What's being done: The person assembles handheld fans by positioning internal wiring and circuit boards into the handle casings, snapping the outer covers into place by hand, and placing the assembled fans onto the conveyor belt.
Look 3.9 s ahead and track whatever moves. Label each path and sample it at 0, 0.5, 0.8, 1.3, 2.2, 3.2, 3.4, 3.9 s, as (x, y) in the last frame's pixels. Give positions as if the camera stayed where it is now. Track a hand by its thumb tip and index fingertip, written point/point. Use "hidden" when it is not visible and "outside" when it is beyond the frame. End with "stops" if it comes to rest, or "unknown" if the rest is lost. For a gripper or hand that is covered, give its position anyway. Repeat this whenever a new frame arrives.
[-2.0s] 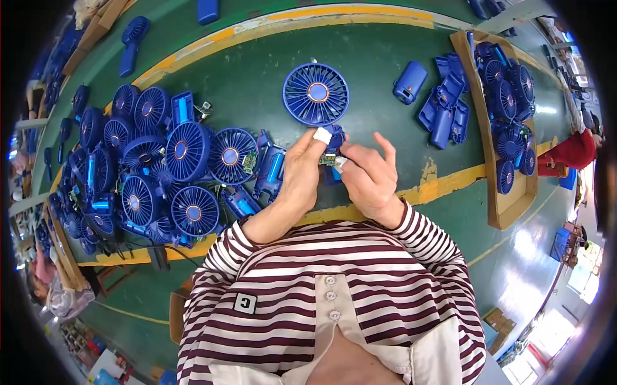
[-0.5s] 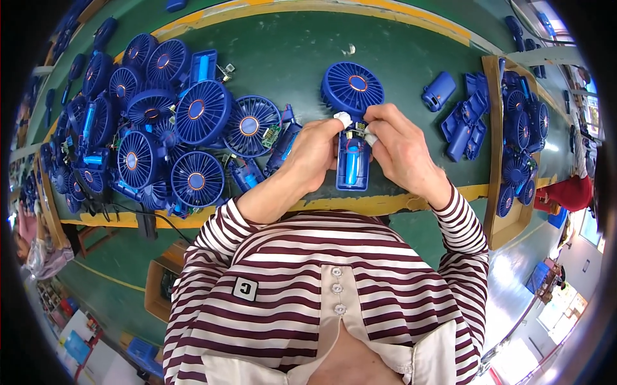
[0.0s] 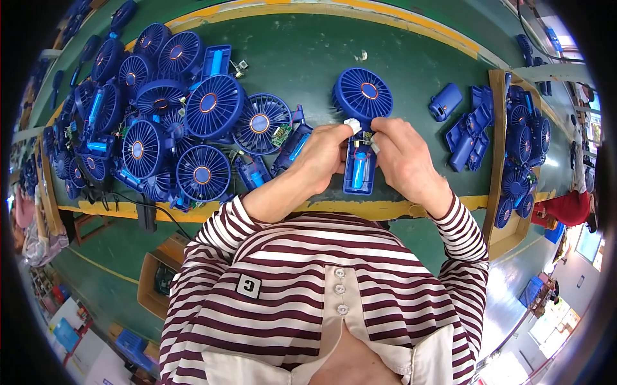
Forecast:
blue handheld fan: (362, 106) (359, 109) (361, 109) (360, 104) (350, 93) (350, 101) (353, 105) (357, 111)
blue handle cover: (445, 101) (445, 101) (445, 101) (445, 101) (445, 101) (412, 94) (412, 97) (395, 160)
left hand: (351, 123)/(363, 132) (363, 142)/(366, 147) (360, 141)/(367, 147) (361, 136)/(369, 135) (351, 127)/(359, 122) (350, 133)/(358, 130) (355, 137)/(364, 135) (356, 133)/(365, 138)
right hand: (382, 154)/(379, 140) (375, 160)/(376, 148) (374, 161)/(376, 151) (375, 152)/(377, 146) (379, 162)/(376, 132) (416, 114)/(423, 87) (414, 118)/(424, 90) (394, 177)/(412, 142)

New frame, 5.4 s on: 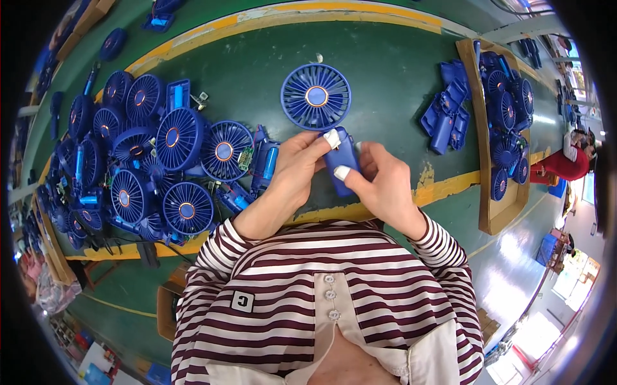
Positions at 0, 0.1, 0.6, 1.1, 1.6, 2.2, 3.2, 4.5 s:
blue handheld fan: (319, 108) (324, 106) (335, 111) (333, 108) outside (464, 4) stops
blue handle cover: (341, 161) (343, 161) (343, 167) (342, 161) (332, 27) outside hidden hidden
blue handheld fan: (166, 7) (166, 7) (166, 7) (166, 7) (166, 7) outside (439, 167) (434, 115)
left hand: (333, 137)/(340, 135) (334, 134)/(341, 132) (335, 140)/(340, 136) (341, 148)/(345, 134) (308, 123)/(306, 102) (326, 134)/(326, 116) (320, 133)/(337, 116) (334, 139)/(356, 118)
right hand: (344, 172)/(357, 151) (341, 167)/(347, 153) (333, 164)/(326, 161) (335, 166)/(329, 154) (327, 44)/(333, 21) outside (414, 161)/(433, 132) (459, 124)/(460, 100)

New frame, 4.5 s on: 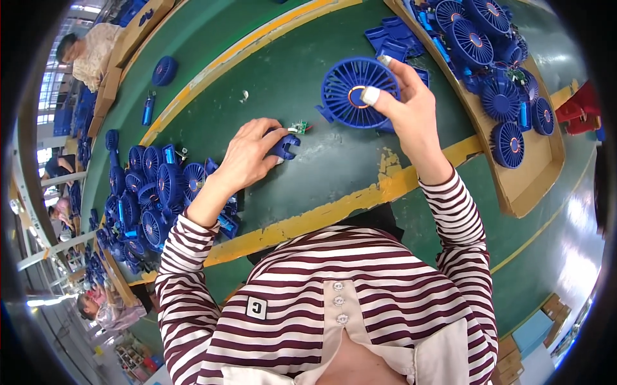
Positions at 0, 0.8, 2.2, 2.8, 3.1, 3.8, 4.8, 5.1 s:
blue handheld fan: (360, 93) (248, 129) (240, 105) (281, 121) (278, 119) (252, 130) (254, 129) (259, 133)
left hand: (274, 156)/(285, 131) (259, 180)/(264, 155) (269, 145)/(270, 137) (262, 174)/(241, 144) (271, 168)/(258, 149) (274, 159)/(280, 154) (282, 161)/(292, 167) (282, 165)/(293, 174)
right hand: (365, 91)/(380, 61) (296, 88)/(298, 82) (290, 77)/(287, 78) (307, 96)/(302, 91) (293, 98)/(291, 91) (264, 104)/(263, 100) (276, 183)/(250, 165) (272, 181)/(253, 172)

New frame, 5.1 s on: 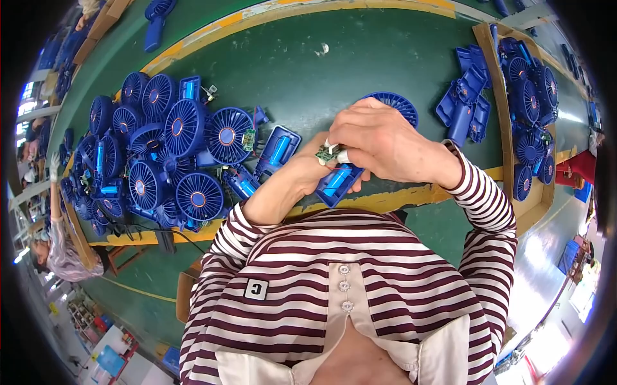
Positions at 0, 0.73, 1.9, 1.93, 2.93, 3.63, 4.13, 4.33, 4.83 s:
blue handheld fan: (388, 108) (354, 97) (344, 89) (343, 91) (343, 92) (346, 91) (345, 94) (343, 93) (338, 92)
left hand: (361, 144)/(364, 156) (333, 121)/(346, 123) (338, 118)/(350, 118) (337, 119)/(349, 120) (335, 112)/(348, 119) (354, 128)/(359, 127) (343, 135)/(350, 134) (341, 126)/(351, 122) (347, 124)/(355, 127)
right hand: (352, 160)/(336, 144) (355, 157)/(354, 148) (363, 148)/(363, 139) (363, 148)/(363, 138) (375, 134)/(368, 121) (370, 143)/(363, 125) (363, 148)/(361, 136) (361, 141)/(360, 132) (360, 110)/(367, 111)

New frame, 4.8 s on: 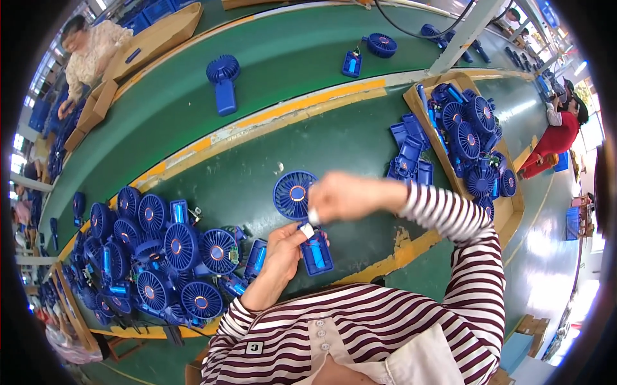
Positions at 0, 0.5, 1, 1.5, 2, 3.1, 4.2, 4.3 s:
blue handheld fan: (299, 202) (300, 206) (310, 197) (298, 205) (300, 207) (302, 210) stops
blue fan with open wired handle: (381, 45) (383, 47) (255, 143) (246, 187) stops
blue handle cover: (409, 156) (409, 156) (409, 156) (409, 156) (409, 156) (404, 169) (344, 240) (347, 239)
right hand: (317, 217)/(324, 215) (353, 66)/(358, 65) (256, 229)/(251, 206) (350, 243)/(348, 223) (341, 252)/(332, 228) (410, 180)/(399, 161) (357, 258)/(360, 228) (358, 258)/(362, 230)

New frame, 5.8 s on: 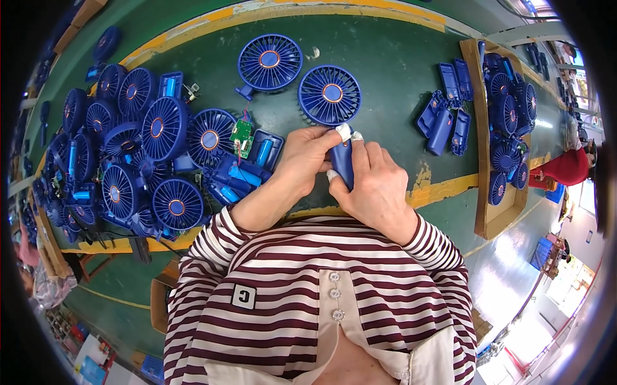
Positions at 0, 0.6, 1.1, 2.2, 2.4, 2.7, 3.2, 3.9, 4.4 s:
blue handheld fan: (332, 105) (315, 98) (314, 98) outside stops
blue handle cover: (342, 162) (347, 155) (343, 158) outside stops
blue fan with open wired handle: (106, 43) (106, 43) (106, 43) (106, 43) (106, 43) (106, 43) outside outside (427, 144)
left hand: (338, 128)/(345, 134) (339, 129)/(349, 126) (340, 136)/(348, 126) (340, 195)/(349, 181) (342, 201)/(348, 186) (221, 18)/(215, 25) (190, 0)/outside (334, 41)/outside (345, 126)/(374, 100)
right hand: (342, 175)/(357, 143) (337, 163)/(343, 153) (336, 162)/(334, 152) (319, 5)/outside (274, 59)/(292, 22) (286, 53)/(301, 24) (332, 107)/(341, 78) (349, 54)/(335, 26) (417, 153)/(430, 124)

